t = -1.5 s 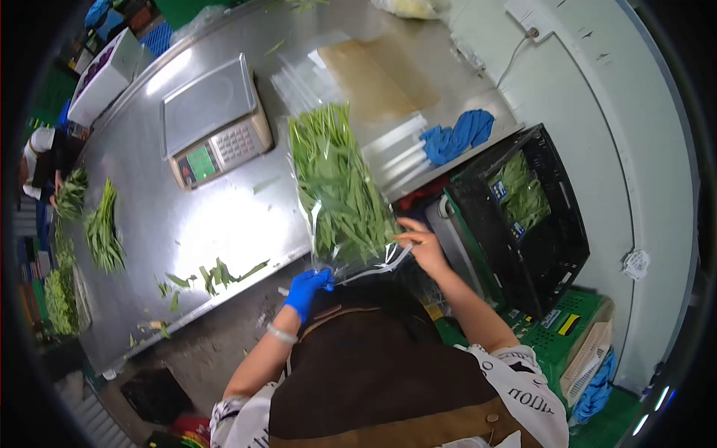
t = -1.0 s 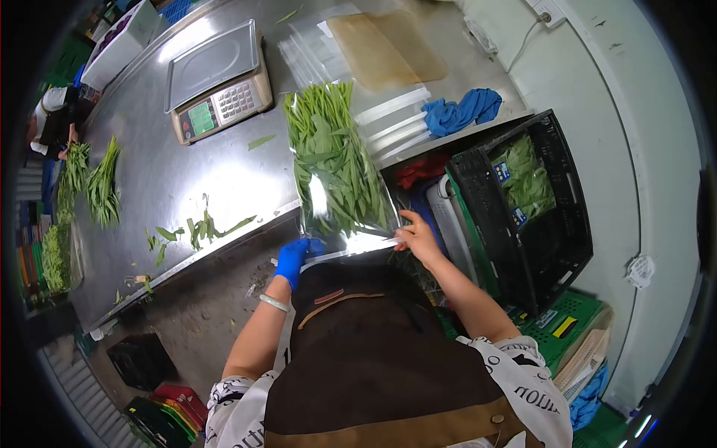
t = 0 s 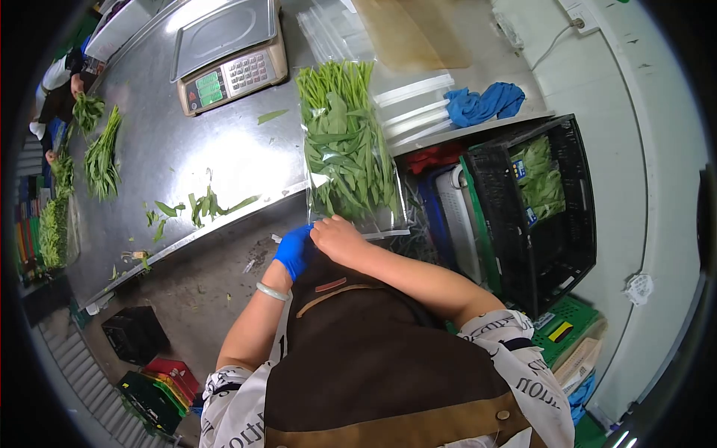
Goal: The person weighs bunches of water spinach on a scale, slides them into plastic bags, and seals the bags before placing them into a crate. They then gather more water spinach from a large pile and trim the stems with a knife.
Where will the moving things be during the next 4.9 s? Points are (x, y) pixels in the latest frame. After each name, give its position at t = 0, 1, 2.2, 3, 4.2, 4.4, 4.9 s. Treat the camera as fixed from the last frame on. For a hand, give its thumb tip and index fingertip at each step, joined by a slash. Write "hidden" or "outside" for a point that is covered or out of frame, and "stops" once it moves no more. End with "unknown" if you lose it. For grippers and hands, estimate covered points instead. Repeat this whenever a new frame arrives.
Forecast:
clear plastic bag of water spinach: (347, 146) (345, 137) (327, 93) (586, 192) (553, 223) (556, 222) (577, 186)
left hand: (312, 226)/(321, 226) (298, 220)/(306, 213) (238, 119)/(249, 102) (536, 132)/(532, 140) (508, 191)/(502, 191) (534, 184)/(530, 182) (415, 143)/(415, 148)
right hand: (320, 241)/(323, 239) (396, 209)/(396, 206) (399, 135)/(394, 101) (563, 226)/(561, 214) (523, 233)/(542, 223) (527, 230)/(550, 219) (541, 157)/(544, 153)

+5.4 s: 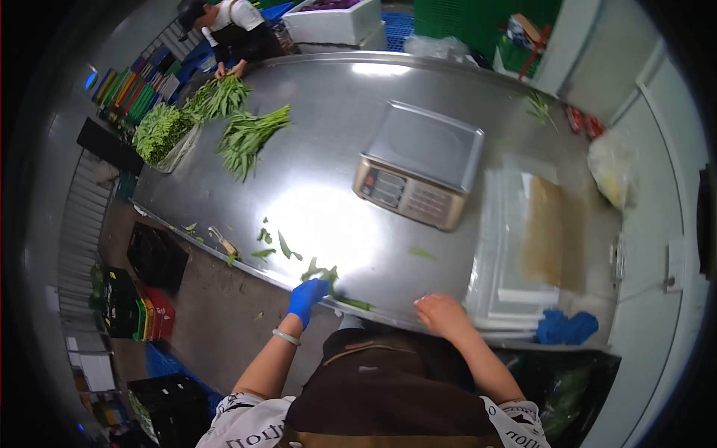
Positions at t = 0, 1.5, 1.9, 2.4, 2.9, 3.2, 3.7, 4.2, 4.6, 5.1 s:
small bunch of water spinach: (249, 137) (266, 135) (422, 92) (412, 143) stops
curved knife with wooden handle: (222, 240) (222, 240) (222, 240) (222, 240) (222, 240) (222, 240) (215, 222) (209, 206) (192, 196) (183, 198)
handful of loose spinach leaves: (322, 274) (322, 274) (322, 274) (322, 274) (306, 271) (295, 262) (236, 244) (181, 224) (158, 206) (157, 199)
left hand: (317, 280)/(325, 283) (256, 187)/(246, 179) (264, 195)/(254, 180) (299, 248)/(292, 230) (308, 287)/(298, 253) (285, 265)/(287, 254) (214, 237)/(218, 232) (164, 218)/(165, 216) (145, 198)/(147, 196) (134, 159)/(132, 147)
right hand: (420, 314)/(418, 308) (284, 138)/(289, 132) (407, 149)/(421, 143) (372, 228)/(378, 203) (311, 275)/(313, 256) (284, 264)/(289, 253) (231, 252)/(234, 238) (205, 215)/(210, 210) (189, 203)/(193, 198) (163, 204)/(166, 195)

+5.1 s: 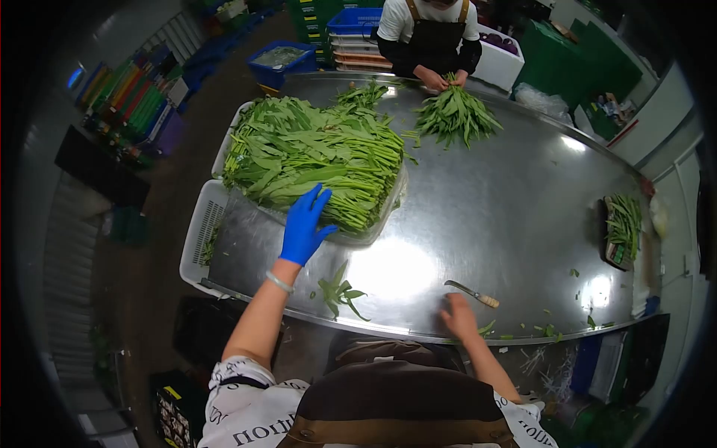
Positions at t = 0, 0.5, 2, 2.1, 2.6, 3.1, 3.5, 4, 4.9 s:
curved knife with wooden handle: (475, 295) (475, 295) (475, 295) (475, 295) (475, 295) (475, 295) (475, 295) (475, 295) (448, 276)
thick bunch of long water spinach: hidden (317, 191) (323, 169) (327, 169) (315, 170) (237, 155) (244, 167) (206, 215) (314, 285)
left hand: (335, 227)/(331, 193) (335, 213)/(346, 176) (317, 176)/(326, 144) (319, 179)/(327, 145) (317, 181)/(320, 151) (242, 153)/(231, 125) (248, 177)/(240, 142) (158, 206)/(151, 174) (320, 266)/(331, 255)
right hand: (443, 312)/(448, 296) (388, 263)/(386, 249) (342, 202)/(359, 169) (339, 196)/(356, 169) (341, 184)/(348, 161) (348, 200)/(347, 178) (328, 181)/(334, 150) (380, 204)/(391, 181) (455, 292)/(458, 281)

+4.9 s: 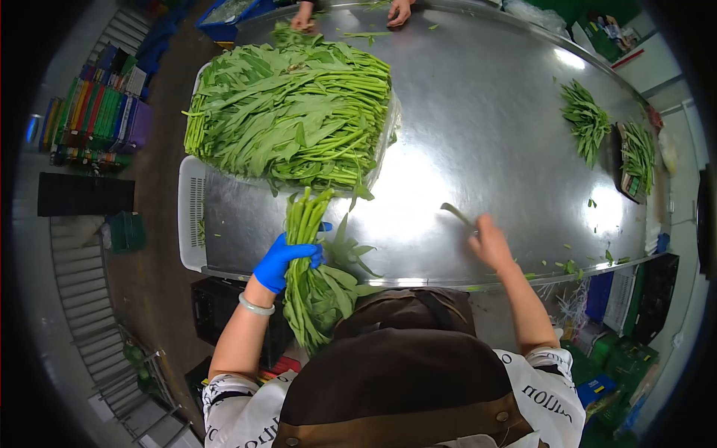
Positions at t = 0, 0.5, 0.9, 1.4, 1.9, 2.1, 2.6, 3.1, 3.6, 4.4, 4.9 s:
curved knife with wooden handle: (464, 220) (369, 251) (354, 253) (413, 257) (456, 260) (456, 260) hidden hidden hidden hidden hidden
thick bunch of long water spinach: (311, 272) (328, 280) (332, 289) (388, 265) (394, 284) (414, 288) (414, 256) (432, 259) (434, 278) (437, 270) (436, 267)
left hand: (314, 250)/(325, 228) (336, 263)/(349, 255) (346, 278)/(352, 272) (338, 246)/(335, 219) (366, 237)/(363, 217) (354, 241)/(364, 226) (339, 219)/(365, 211) (375, 238)/(381, 224) (377, 239)/(380, 227) (391, 259)/(388, 232) (383, 252)/(384, 239)
right hand: (474, 240)/(477, 227) (391, 252)/(383, 245) (387, 260)/(384, 254) (424, 215)/(414, 187) (407, 318)/(408, 268) (425, 314)/(423, 266) (441, 288)/(441, 255) (478, 280)/(470, 244) (490, 300)/(474, 260) (473, 311)/(473, 269) (468, 306)/(470, 263)

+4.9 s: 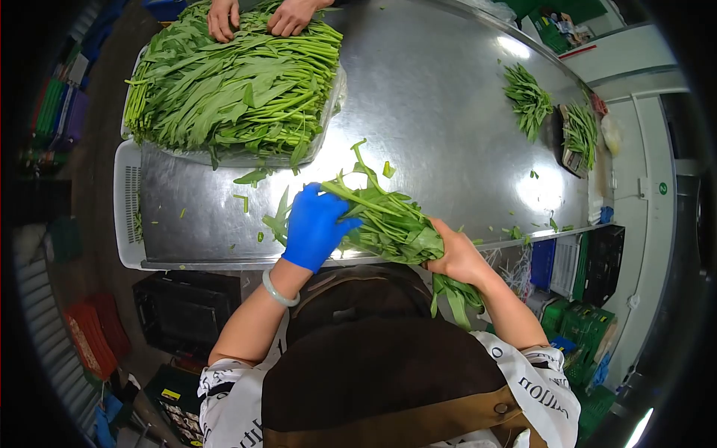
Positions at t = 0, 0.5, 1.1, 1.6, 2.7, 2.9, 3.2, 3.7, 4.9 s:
thick bunch of long water spinach: (394, 226) (389, 228) (410, 227) (406, 230) (391, 234) (388, 222) (402, 229) (390, 217) (389, 215)
left hand: (338, 214)/(338, 200) (328, 207)/(332, 187) (310, 192)/(311, 183) (342, 215)/(351, 198) (349, 240)/(351, 225) (302, 201)/(312, 195) (236, 192)/(232, 175) (286, 172)/(299, 161) (308, 233)/(313, 216)
right hand: (432, 264)/(428, 221) (428, 270)/(414, 234) (441, 277)/(427, 240) (436, 279)/(426, 240) (428, 278)/(424, 241) (427, 275)/(418, 239) (435, 277)/(416, 242) (423, 265)/(404, 230) (412, 269)/(407, 226)

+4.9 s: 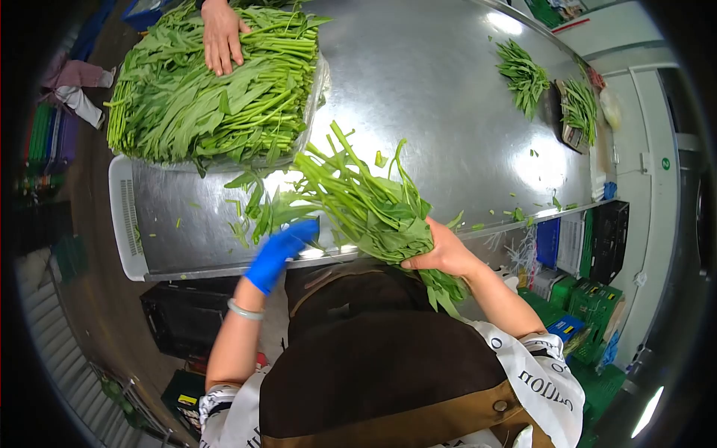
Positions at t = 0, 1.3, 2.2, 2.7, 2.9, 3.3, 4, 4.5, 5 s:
thick bunch of long water spinach: (379, 213) (295, 218) (313, 245) (346, 268) (396, 210) (429, 159) (403, 153) (406, 140) (401, 139)
left hand: (298, 237)/(303, 218) (291, 165)/(327, 150) (314, 229)/(335, 220) (367, 256)/(376, 247) (315, 143)/(318, 136) (401, 205)/(405, 207) (380, 198)/(384, 194) (395, 188)/(394, 182) (402, 195)/(398, 179)
right hand: (406, 268)/(399, 223) (418, 158)/(416, 144) (398, 182)/(394, 156) (398, 236)/(398, 230) (443, 247)/(443, 233) (415, 203)/(410, 207) (489, 173)/(481, 169) (429, 172)/(428, 172) (402, 175)/(409, 169)

